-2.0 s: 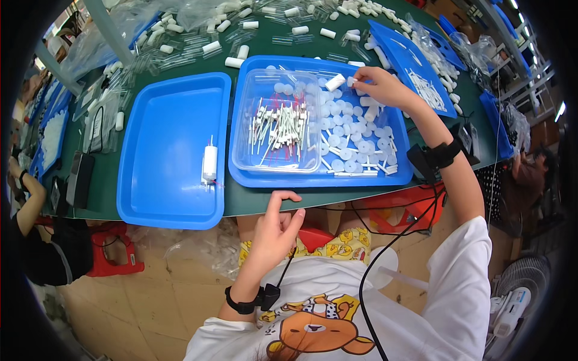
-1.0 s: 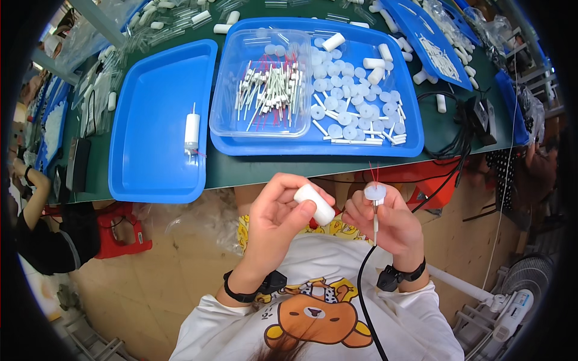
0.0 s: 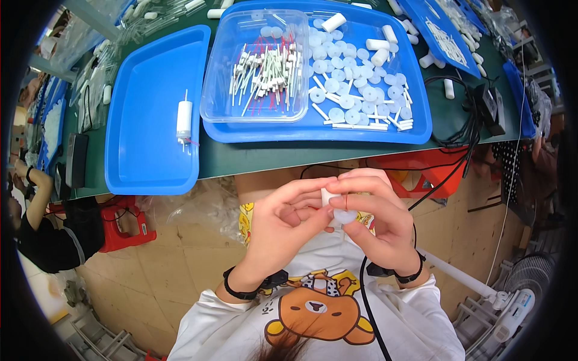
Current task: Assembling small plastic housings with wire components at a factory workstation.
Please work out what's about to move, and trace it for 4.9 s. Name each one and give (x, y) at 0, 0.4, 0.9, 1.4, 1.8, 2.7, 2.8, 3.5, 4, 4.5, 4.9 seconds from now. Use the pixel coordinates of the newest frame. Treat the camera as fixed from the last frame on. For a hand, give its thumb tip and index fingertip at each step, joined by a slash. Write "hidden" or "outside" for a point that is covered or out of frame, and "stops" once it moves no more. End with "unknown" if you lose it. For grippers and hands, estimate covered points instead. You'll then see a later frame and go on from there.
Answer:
white foam cylinder: (329, 199) (332, 204) (332, 207) (330, 198) (376, 157) (391, 46) (392, 47) (370, 188) (391, 198) (366, 203) (358, 205)
red-wired stem with translucent cap: (344, 216) (337, 199) (333, 194) (337, 188) (395, 151) (400, 43) (400, 45) (380, 178) (413, 201) (386, 203) (380, 200)
clear plastic tube housing: hidden hidden hidden hidden hidden hidden hidden (336, 167) (340, 186) (343, 204) (338, 208)
left hand: (331, 213)/(332, 178) (329, 212)/(332, 180) (332, 208)/(318, 187) (336, 207)/(323, 192) (313, 187)/(314, 161) (301, 181)/(303, 157) (301, 180)/(302, 157) (343, 199)/(342, 147) (338, 211)/(353, 175) (346, 213)/(349, 188) (356, 223)/(341, 210)
right hand: (341, 226)/(337, 203) (335, 211)/(332, 185) (342, 196)/(330, 179) (341, 197)/(335, 171) (380, 157)/(382, 137) (394, 51)/(398, 48) (398, 51)/(403, 48) (370, 196)/(366, 174) (381, 209)/(401, 180) (354, 211)/(363, 188) (353, 216)/(358, 193)

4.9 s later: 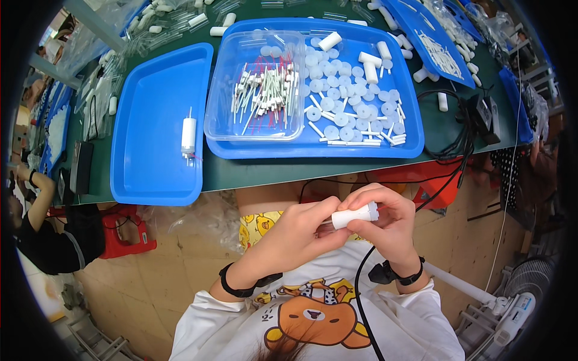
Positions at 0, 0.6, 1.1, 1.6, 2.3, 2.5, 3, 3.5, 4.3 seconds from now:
white foam cylinder: (350, 217) (346, 242) (345, 229) (346, 233) (336, 233) (334, 237) (321, 238) (310, 227) (311, 212)
red-wired stem with translucent cap: (371, 212) (365, 237) (362, 224) (355, 224) (340, 219) (336, 229) (323, 222) (313, 216) (313, 203)
clear plastic tube housing: (332, 219) (327, 244) (331, 233) (342, 237) (335, 235) (333, 238) (320, 238) (310, 228) (311, 212)
left hand: (349, 234)/(335, 222) (337, 254)/(333, 238) (344, 248)/(336, 231) (337, 236)/(355, 232) (334, 225)/(357, 220) (332, 232)/(353, 221) (323, 217)/(339, 213) (305, 205)/(325, 204) (314, 212)/(328, 216)
right hand: (346, 227)/(350, 205) (342, 251)/(343, 235) (335, 239)/(341, 221) (354, 239)/(356, 208) (341, 229)/(346, 210) (338, 240)/(341, 222) (330, 244)/(331, 223) (321, 236)/(323, 206) (305, 227)/(306, 197)

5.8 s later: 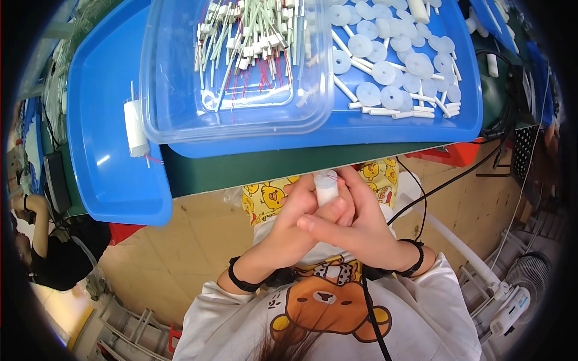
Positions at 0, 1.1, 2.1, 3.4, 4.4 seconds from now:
left hand: (340, 197)/(348, 180) (334, 188)/(347, 179) (308, 194)/(334, 193) (313, 180)/(336, 183) (322, 181)/(335, 186)
right hand: (305, 222)/(310, 170) (304, 212)/(312, 163) (302, 222)/(304, 179) (311, 189)/(306, 157) (307, 183)/(293, 175)

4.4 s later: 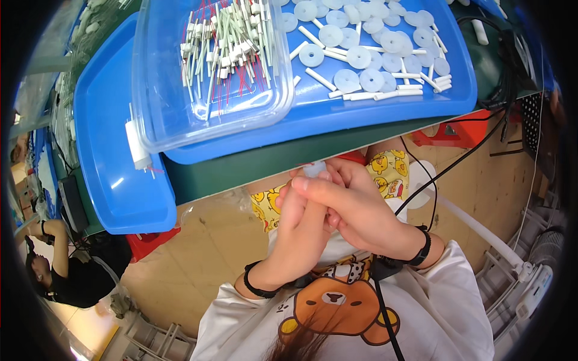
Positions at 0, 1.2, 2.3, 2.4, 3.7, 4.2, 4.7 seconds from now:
white foam cylinder: hidden (315, 217) (345, 256) (344, 258) (128, 184) stops
red-wired stem with translucent cap: (313, 170) (309, 194) (310, 246) (308, 246) (129, 168) stops
clear plastic tube housing: hidden (315, 217) (345, 256) (344, 258) (128, 184) stops
left hand: (319, 177)/(333, 181) (289, 203)/(351, 193) (347, 275)/(347, 225) (344, 277)/(346, 225) unknown
right hand: (303, 181)/(292, 175) (311, 257)/(321, 174) (365, 252)/(377, 248) (364, 253)/(376, 249) (370, 231)/(368, 223) (441, 183)/(444, 170) unknown

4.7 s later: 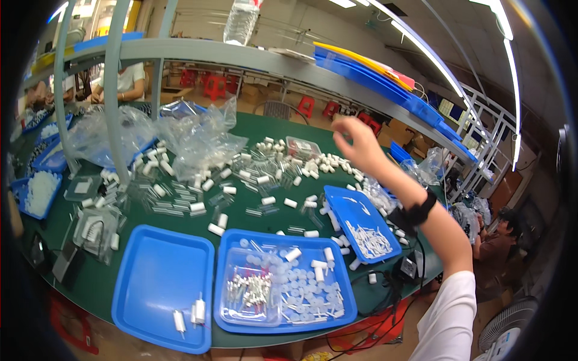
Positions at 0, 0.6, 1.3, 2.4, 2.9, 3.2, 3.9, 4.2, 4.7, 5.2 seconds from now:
blue tray of small white sticks: (360, 225) (360, 225) (360, 225) (360, 225) (360, 225) (358, 226) (373, 220) (369, 218) stops
white earbud case: hidden hidden hidden hidden hidden hidden (355, 253) (355, 253) (360, 254) (334, 338)
white wireless earbud: hidden (191, 326) hidden (178, 318) (202, 337) (237, 336) (235, 321) (235, 323) (242, 324) (315, 327)
right hand: (337, 135)/(337, 128) (279, 39)/(281, 33) (267, 44)/(292, 49) (390, 313)/(391, 314) (397, 277)/(408, 269) (378, 262)/(378, 264) (400, 239)/(393, 241) (365, 261)/(373, 254) (358, 266)/(367, 246) (338, 356)/(350, 324)

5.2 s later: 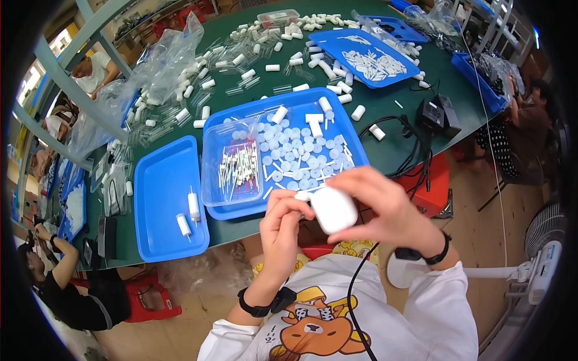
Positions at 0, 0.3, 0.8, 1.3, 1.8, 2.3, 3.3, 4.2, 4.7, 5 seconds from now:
white earbud case: (333, 210) (328, 235) (320, 261) (320, 258) (313, 255) (307, 256) (293, 230) outside outside outside
white wireless earbud: (303, 196) (310, 208) (321, 234) (339, 226) (324, 247) (315, 247) hidden hidden hidden hidden
left hand: (294, 212)/(305, 217) (302, 225)/(309, 223) (306, 259)/(324, 247) (299, 260)/(324, 240) (308, 254)/(317, 235) (308, 252)/(313, 237) (293, 235)/(291, 220) (285, 227)/(277, 214) (289, 229)/(280, 214) (289, 230)/(281, 214)
right hand: (335, 237)/(334, 185) (327, 262)/(330, 214) (355, 236)/(350, 216) (344, 230)/(339, 215) (343, 257)/(334, 236) (333, 257)/(319, 240) (315, 248)/(309, 221) outside outside (209, 3)/outside

